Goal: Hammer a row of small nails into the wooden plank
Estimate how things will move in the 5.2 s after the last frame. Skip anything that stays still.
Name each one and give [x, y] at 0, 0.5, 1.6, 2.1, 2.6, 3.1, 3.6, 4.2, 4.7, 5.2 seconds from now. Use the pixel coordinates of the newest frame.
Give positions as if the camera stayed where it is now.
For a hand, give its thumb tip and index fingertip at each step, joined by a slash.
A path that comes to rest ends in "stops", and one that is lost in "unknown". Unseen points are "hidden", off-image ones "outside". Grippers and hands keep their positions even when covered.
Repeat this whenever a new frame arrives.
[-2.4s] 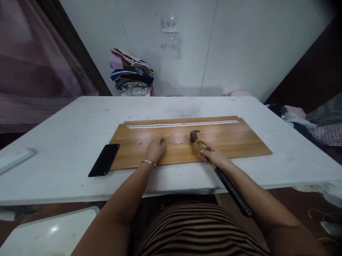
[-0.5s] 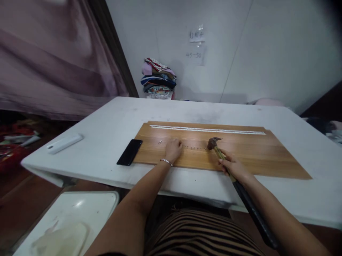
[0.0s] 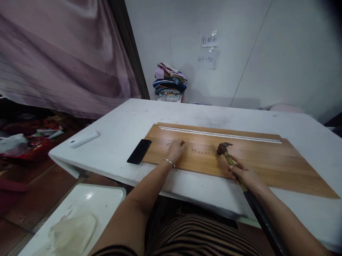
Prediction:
left hand: [183, 144]/[185, 144] [169, 143]/[169, 144] [170, 143]/[170, 146] [172, 143]/[171, 145] [171, 144]/[172, 145] [177, 148]/[178, 149] [177, 144]/[177, 146] stops

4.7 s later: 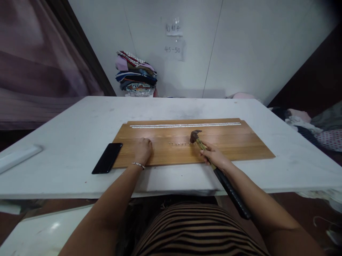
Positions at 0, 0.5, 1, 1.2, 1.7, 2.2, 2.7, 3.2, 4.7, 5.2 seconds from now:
claw hammer with black grip: [216, 169] [216, 170] [217, 170] [217, 169] [217, 170] [217, 170] [217, 170] [220, 169] [225, 170] [224, 171]
small metal nail: hidden hidden hidden hidden hidden hidden [151, 142] [176, 137] [197, 141] [198, 140]
right hand: [200, 152]/[198, 141] [201, 152]/[198, 141] [201, 152]/[199, 141] [202, 152]/[199, 141] [202, 153]/[199, 142] [201, 152]/[199, 141] [201, 153]/[199, 142] [206, 150]/[203, 139] [211, 151]/[209, 141] [210, 151]/[207, 141]

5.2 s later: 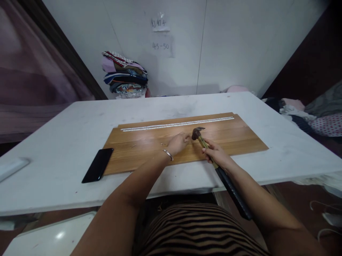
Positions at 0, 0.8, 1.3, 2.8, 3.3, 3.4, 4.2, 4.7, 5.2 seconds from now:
left hand: [187, 141]/[190, 139] [153, 141]/[153, 143] stops

